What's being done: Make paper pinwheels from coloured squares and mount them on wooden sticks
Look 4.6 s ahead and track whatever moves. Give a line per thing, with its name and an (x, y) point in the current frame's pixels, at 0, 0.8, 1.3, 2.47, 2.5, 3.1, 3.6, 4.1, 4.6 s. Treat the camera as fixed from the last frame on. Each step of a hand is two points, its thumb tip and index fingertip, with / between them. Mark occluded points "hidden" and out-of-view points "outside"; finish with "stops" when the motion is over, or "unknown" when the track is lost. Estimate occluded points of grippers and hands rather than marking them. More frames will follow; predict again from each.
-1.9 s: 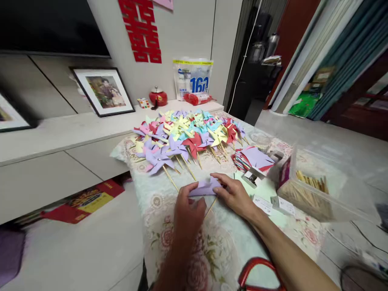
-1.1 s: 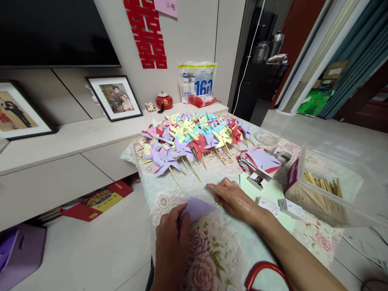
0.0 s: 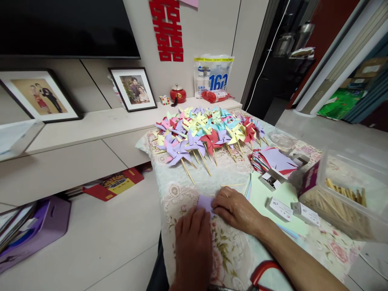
left hand: (204, 225)/(210, 216) (205, 240)/(205, 227) (180, 212)/(184, 213) unknown
right hand: (214, 208)/(213, 211) (216, 209)/(215, 204) (218, 207)/(215, 205) (215, 212)/(214, 216) (214, 211)/(214, 216) (299, 133)/(297, 137) (282, 131)/(277, 133) (211, 210)/(207, 188) (218, 204)/(211, 188)

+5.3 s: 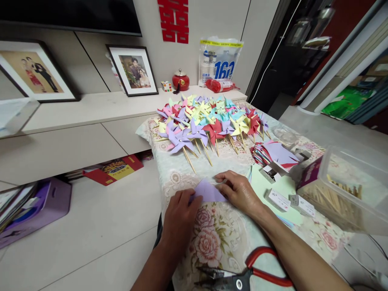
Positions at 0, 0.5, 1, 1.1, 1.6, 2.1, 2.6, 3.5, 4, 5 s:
purple paper square: (207, 192) (207, 192) (207, 191) (207, 191) (208, 192) (214, 192) (213, 198) (212, 202) (213, 201) (210, 188)
left hand: (193, 203)/(200, 198) (192, 208)/(201, 200) (204, 200)/(209, 199) (203, 201)/(209, 200) (199, 201)/(206, 199) (210, 194)/(208, 198) (202, 194)/(208, 194) (201, 209)/(210, 201) (208, 199)/(209, 197) (204, 184)/(202, 180)
right hand: (219, 184)/(215, 180) (218, 189)/(213, 176) (216, 192)/(212, 180) (218, 186)/(213, 180) (227, 200)/(210, 191) (218, 189)/(216, 189) (220, 187)/(213, 191) (215, 191)/(210, 190) (215, 194)/(218, 196) (220, 189)/(215, 191)

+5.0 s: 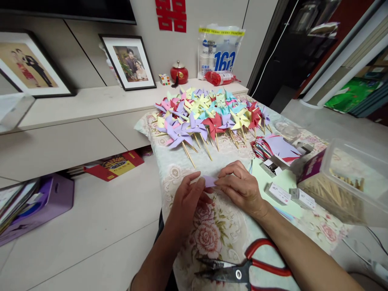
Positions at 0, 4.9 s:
purple paper square: (209, 182) (206, 209)
left hand: (204, 178)/(202, 175) (196, 203)/(198, 194)

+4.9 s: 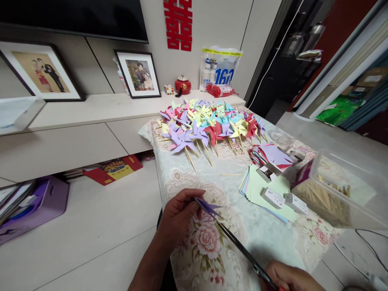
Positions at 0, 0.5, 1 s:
purple paper square: (208, 208) (212, 209) (216, 205)
left hand: (199, 202)/(201, 194) (203, 204)/(206, 197) (211, 205)/(209, 203)

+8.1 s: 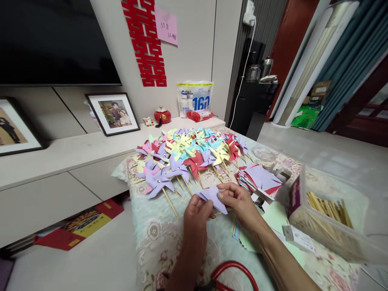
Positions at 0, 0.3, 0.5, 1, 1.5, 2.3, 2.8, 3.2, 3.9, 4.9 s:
purple paper square: (212, 198) (212, 200) (211, 200) (205, 197) (213, 198) (218, 204) (219, 196) (213, 201) (212, 190) (201, 195)
left hand: (213, 199)/(211, 192) (214, 204)/(209, 189) (213, 202)/(208, 192) (209, 202)/(208, 202) (210, 203)/(208, 209) (211, 203)/(210, 209) (201, 193)/(209, 191) (217, 203)/(214, 193) (212, 201)/(211, 196) (207, 198)/(205, 194)
right hand: (216, 194)/(218, 189) (217, 196)/(215, 193) (215, 196)/(214, 194) (211, 201)/(209, 196) (220, 191)/(224, 204) (222, 197)/(220, 196) (222, 192)/(224, 186) (218, 196)/(219, 191) (219, 193)/(222, 187) (212, 199)/(214, 192)

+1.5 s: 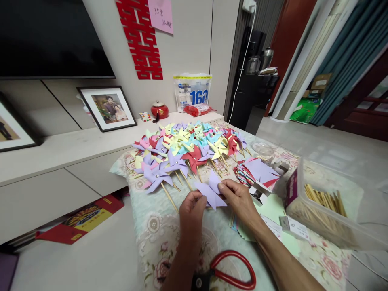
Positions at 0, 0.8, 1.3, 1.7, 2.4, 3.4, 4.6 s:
purple paper square: (212, 192) (217, 197) (217, 189) (211, 194) (210, 183) (199, 189) (213, 178)
left hand: (208, 196)/(206, 202) (209, 196)/(209, 202) (200, 186)/(208, 185) (215, 196)/(212, 186) (211, 195)/(209, 189) (205, 191)/(203, 188) (208, 192)/(204, 196)
right hand: (218, 184)/(222, 197) (220, 191)/(219, 190) (220, 185)/(223, 180) (216, 189)/(217, 185) (217, 186)/(220, 180) (210, 192)/(212, 185) (225, 183)/(227, 185)

